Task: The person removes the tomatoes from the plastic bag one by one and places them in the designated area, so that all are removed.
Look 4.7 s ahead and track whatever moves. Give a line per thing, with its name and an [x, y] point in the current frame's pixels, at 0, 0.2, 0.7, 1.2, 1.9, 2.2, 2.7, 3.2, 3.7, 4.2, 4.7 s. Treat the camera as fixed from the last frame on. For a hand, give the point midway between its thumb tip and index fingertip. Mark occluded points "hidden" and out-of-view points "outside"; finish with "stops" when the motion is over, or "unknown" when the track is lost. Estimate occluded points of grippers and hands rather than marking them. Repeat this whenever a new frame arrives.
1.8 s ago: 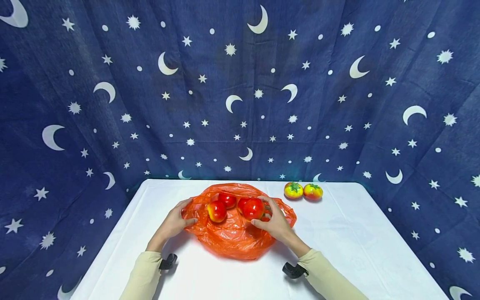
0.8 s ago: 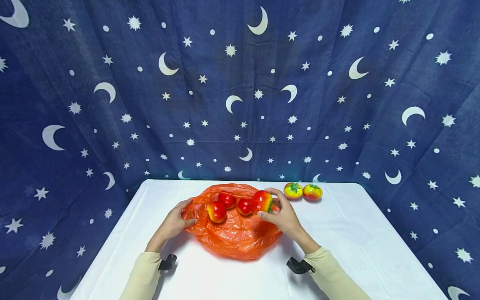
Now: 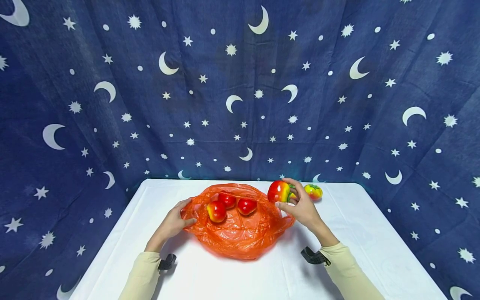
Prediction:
red and yellow tomato: [279, 193] [283, 192] [294, 189] [302, 190] [303, 198] [304, 200] [303, 203] [301, 206] stops
right hand: [281, 192] [286, 191] [296, 188] [304, 187] [305, 194] [306, 197] [306, 202] [302, 204] [301, 204] [302, 201] [308, 190]

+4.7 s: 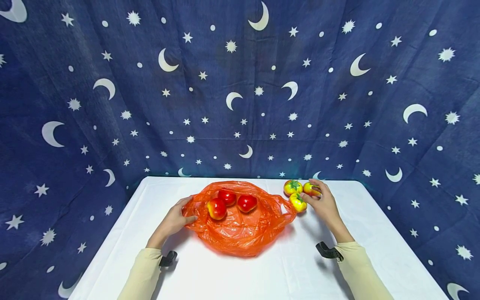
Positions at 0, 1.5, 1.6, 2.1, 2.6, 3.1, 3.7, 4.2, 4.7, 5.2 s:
right hand: [308, 188] [256, 208] [252, 209] [242, 208] [243, 202] [245, 199] [247, 202] stops

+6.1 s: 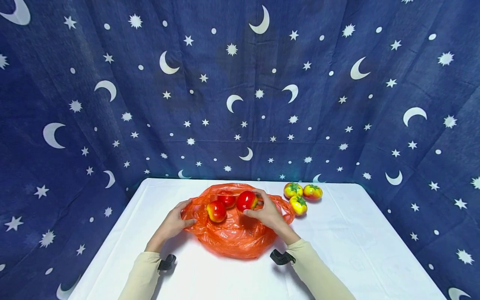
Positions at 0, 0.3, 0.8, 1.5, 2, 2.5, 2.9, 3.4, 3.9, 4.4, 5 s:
red and yellow tomato: [247, 202] [249, 202] [254, 202] [259, 201] [267, 198] [275, 197] [283, 193] [298, 190] [311, 192] [315, 197] [317, 203]
right hand: [249, 201] [250, 202] [253, 202] [259, 199] [268, 197] [278, 196] [286, 191] [300, 188] [312, 190] [317, 195] [318, 201]

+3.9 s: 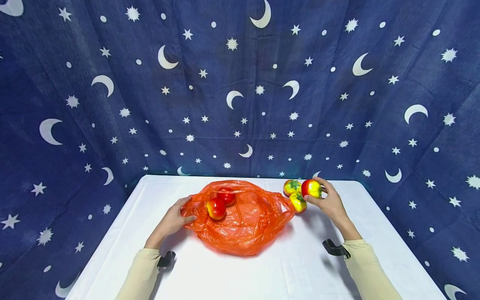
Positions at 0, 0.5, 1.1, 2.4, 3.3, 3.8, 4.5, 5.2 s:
red and yellow tomato: [311, 190] [315, 195] [317, 201] stops
right hand: [312, 188] [317, 193] [317, 199] [317, 200] [304, 184] [280, 184] [245, 199] [227, 206]

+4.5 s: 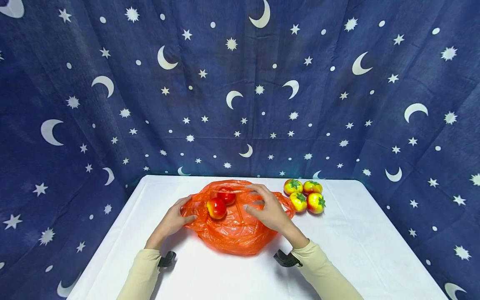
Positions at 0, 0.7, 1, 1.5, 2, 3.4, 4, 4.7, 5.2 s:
right hand: [245, 198] [227, 205] [222, 206] [218, 205] [215, 206] [213, 211] [213, 209] [212, 205] [212, 201]

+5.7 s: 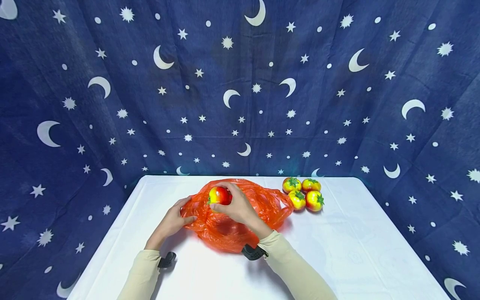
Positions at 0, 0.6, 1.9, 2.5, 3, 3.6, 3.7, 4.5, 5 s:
red and yellow tomato: [220, 197] [227, 195] [250, 189] [260, 190] [267, 191] [275, 191] [279, 191] [293, 192] [301, 196]
right hand: [214, 197] [223, 195] [248, 188] [260, 190] [266, 190] [277, 190] [279, 190] [295, 191] [304, 194]

